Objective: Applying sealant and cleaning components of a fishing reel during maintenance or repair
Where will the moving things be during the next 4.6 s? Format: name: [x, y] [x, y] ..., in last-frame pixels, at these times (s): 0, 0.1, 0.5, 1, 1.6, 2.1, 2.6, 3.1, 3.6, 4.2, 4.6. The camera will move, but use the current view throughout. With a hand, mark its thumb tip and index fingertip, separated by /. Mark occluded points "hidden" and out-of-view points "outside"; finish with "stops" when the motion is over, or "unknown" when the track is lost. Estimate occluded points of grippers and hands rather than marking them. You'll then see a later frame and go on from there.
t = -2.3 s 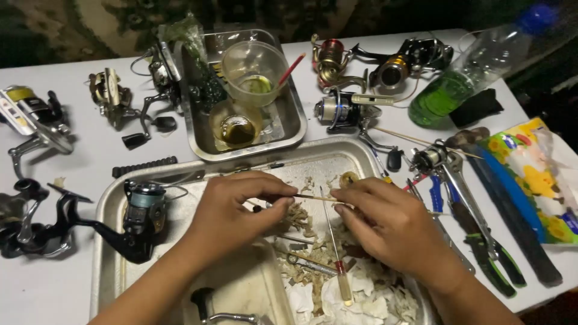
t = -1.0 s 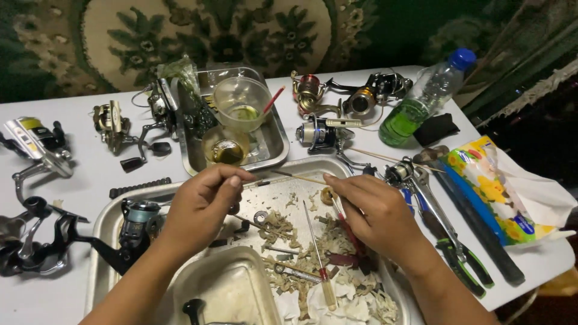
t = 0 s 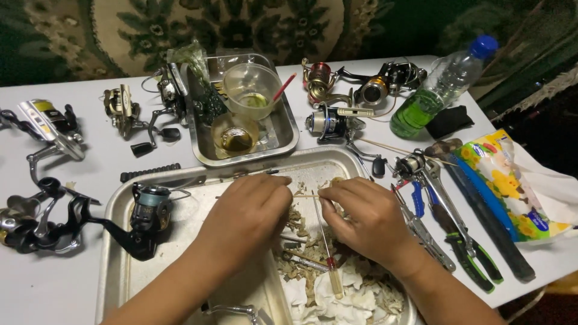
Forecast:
thin wooden skewer with dark tip: [302, 196] [306, 199] [235, 191] [250, 184] [252, 188] [268, 190] [362, 201] [341, 180] [325, 164] [312, 149] [342, 141]
left hand: [278, 210]/[280, 206] [290, 215]/[294, 205] [321, 200]/[318, 203] [337, 195]/[330, 202] [352, 192]/[333, 202] [337, 228]/[336, 221] [357, 208]/[334, 204] [302, 227]/[316, 211] [341, 225]/[346, 229] [328, 245]/[335, 230] [263, 146]/[277, 151]
right hand: [323, 203]/[319, 195] [318, 203]/[316, 199] [331, 195]/[329, 196] [346, 191]/[344, 192] [356, 187]/[353, 190] [350, 219]/[352, 223] [368, 208]/[362, 201] [416, 181]/[411, 178] [377, 183]/[356, 176] [323, 190]/[321, 186] [338, 162]/[336, 154]

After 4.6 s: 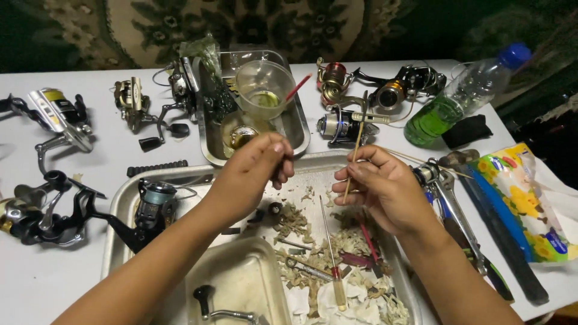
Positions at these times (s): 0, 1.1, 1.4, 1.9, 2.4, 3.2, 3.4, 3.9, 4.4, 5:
thin wooden skewer with dark tip: [357, 147] [374, 154] [408, 203] [420, 230] [427, 213] [315, 194] [270, 196] [132, 203] [133, 207] [171, 186]
left hand: [276, 149]/[290, 155] [272, 172]/[276, 161] [277, 206]/[284, 201] [269, 204]/[272, 202] [272, 203]/[274, 204] [302, 198]/[309, 170] [260, 188]/[277, 173] [108, 225]/[125, 205] [114, 223]/[126, 207] [174, 210]/[165, 184]
right hand: [352, 168]/[349, 159] [370, 177]/[364, 158] [421, 219]/[416, 209] [439, 256]/[429, 240] [449, 239]/[447, 230] [343, 199]/[344, 192] [270, 185]/[271, 178] [210, 176]/[206, 174] [204, 168]/[203, 167] [198, 175]/[198, 166]

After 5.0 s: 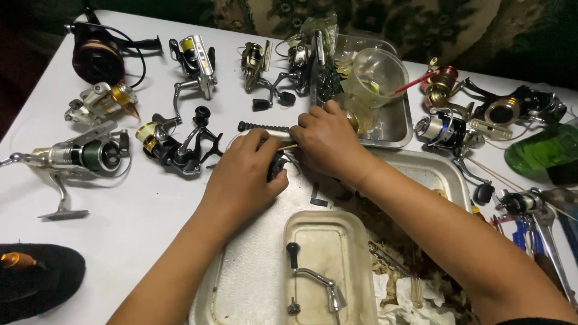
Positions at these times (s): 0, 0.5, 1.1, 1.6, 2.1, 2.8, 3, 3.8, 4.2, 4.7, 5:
thin wooden skewer with dark tip: [285, 148] [360, 173] [494, 217] hidden hidden hidden hidden outside hidden hidden hidden
gray utility knife blade: hidden hidden outside [518, 285] [494, 278] [503, 288] [502, 290] [570, 306] [503, 285] [508, 286] [507, 288]
left hand: [282, 171]/[281, 146] [298, 173]/[287, 150] [483, 225]/[474, 229] [548, 283]/[532, 283] [559, 287]/[548, 294] [577, 299]/[561, 304] outside/[568, 311] outside outside [577, 295]/outside outside
right hand: [297, 146]/[301, 138] [304, 140]/[308, 136] outside outside outside outside outside outside outside outside outside

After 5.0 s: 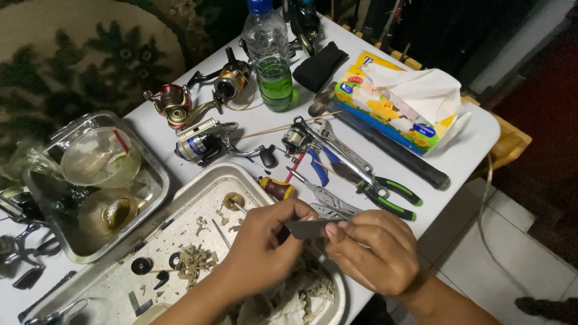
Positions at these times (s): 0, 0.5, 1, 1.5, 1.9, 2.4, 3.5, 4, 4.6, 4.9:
gray utility knife blade: [309, 229] [312, 233] [349, 210] [318, 232] [373, 155] [231, 251] [276, 241] [275, 245] [278, 246] [284, 255]
left hand: [305, 226]/[314, 231] [309, 228]/[315, 235] [314, 213]/[321, 231] [312, 227]/[319, 243] [266, 241]/[284, 236] [186, 256]/[199, 254] [286, 233]/[290, 231] [282, 240]/[291, 233] [282, 244]/[293, 234] [291, 245]/[299, 237]
right hand: [329, 233]/[332, 225] [332, 237]/[336, 224] [362, 212]/[368, 217] [338, 235]/[339, 227] [395, 165]/[394, 164] [298, 228]/[299, 219] [305, 240]/[307, 238] [306, 242]/[306, 236] [308, 243]/[309, 238] [312, 250]/[312, 242]

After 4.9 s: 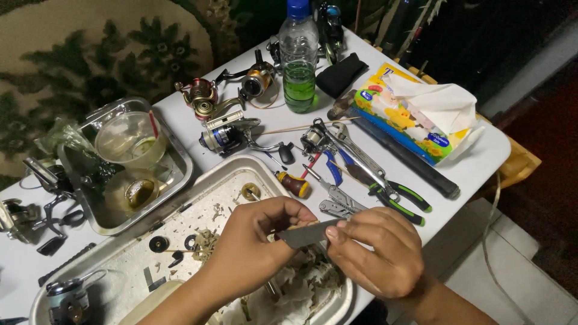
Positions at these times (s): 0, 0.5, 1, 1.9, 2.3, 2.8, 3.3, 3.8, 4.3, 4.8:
thin wooden skewer with dark tip: [303, 225] [299, 234] [325, 234] hidden hidden outside [22, 300] [249, 165] [233, 180] [202, 201]
gray utility knife blade: [307, 235] [315, 240] [353, 181] [277, 195] [136, 233] [144, 227] [151, 221] stops
left hand: [308, 233]/[315, 226] [305, 245]/[319, 232] [323, 234]/[322, 236] outside outside outside outside [192, 246]/[187, 258] [201, 257]/[205, 251] [169, 227]/[174, 213]
right hand: [329, 238]/[330, 229] [337, 234]/[339, 231] [369, 188]/[371, 204] [299, 202]/[298, 196] [152, 234]/[146, 231] [125, 237]/[127, 242] [156, 172]/[161, 175] [242, 162]/[236, 161] [236, 190]/[229, 186] [216, 206]/[201, 195]

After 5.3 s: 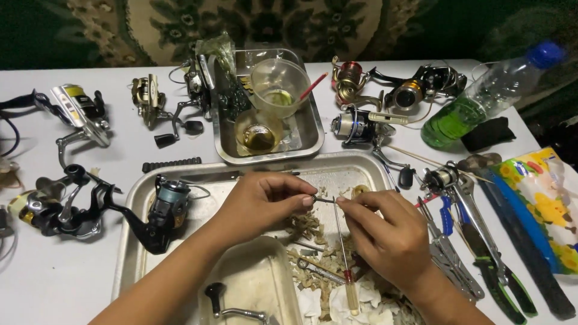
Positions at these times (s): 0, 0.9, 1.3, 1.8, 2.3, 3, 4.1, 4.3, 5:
thin wooden skewer with dark tip: [332, 201] [326, 211] [326, 206] [327, 210] [327, 205] [326, 208] [321, 209] [320, 208] [328, 211]
tiny metal reel part: [313, 197] [317, 209] [318, 204] [321, 209] [317, 202] [318, 207] stops
left hand: [310, 202]/[316, 195] [314, 214]/[321, 205] [314, 209]/[321, 202] [316, 214]/[324, 206] [315, 210]/[320, 201] [317, 213]/[323, 206] stops
right hand: [346, 208]/[341, 200] [340, 218]/[327, 211] [338, 215]/[332, 205] [340, 222]/[329, 208] [341, 215]/[334, 206] [339, 215]/[335, 209] [335, 219]/[328, 211] [337, 219]/[328, 209] [344, 220]/[335, 211]

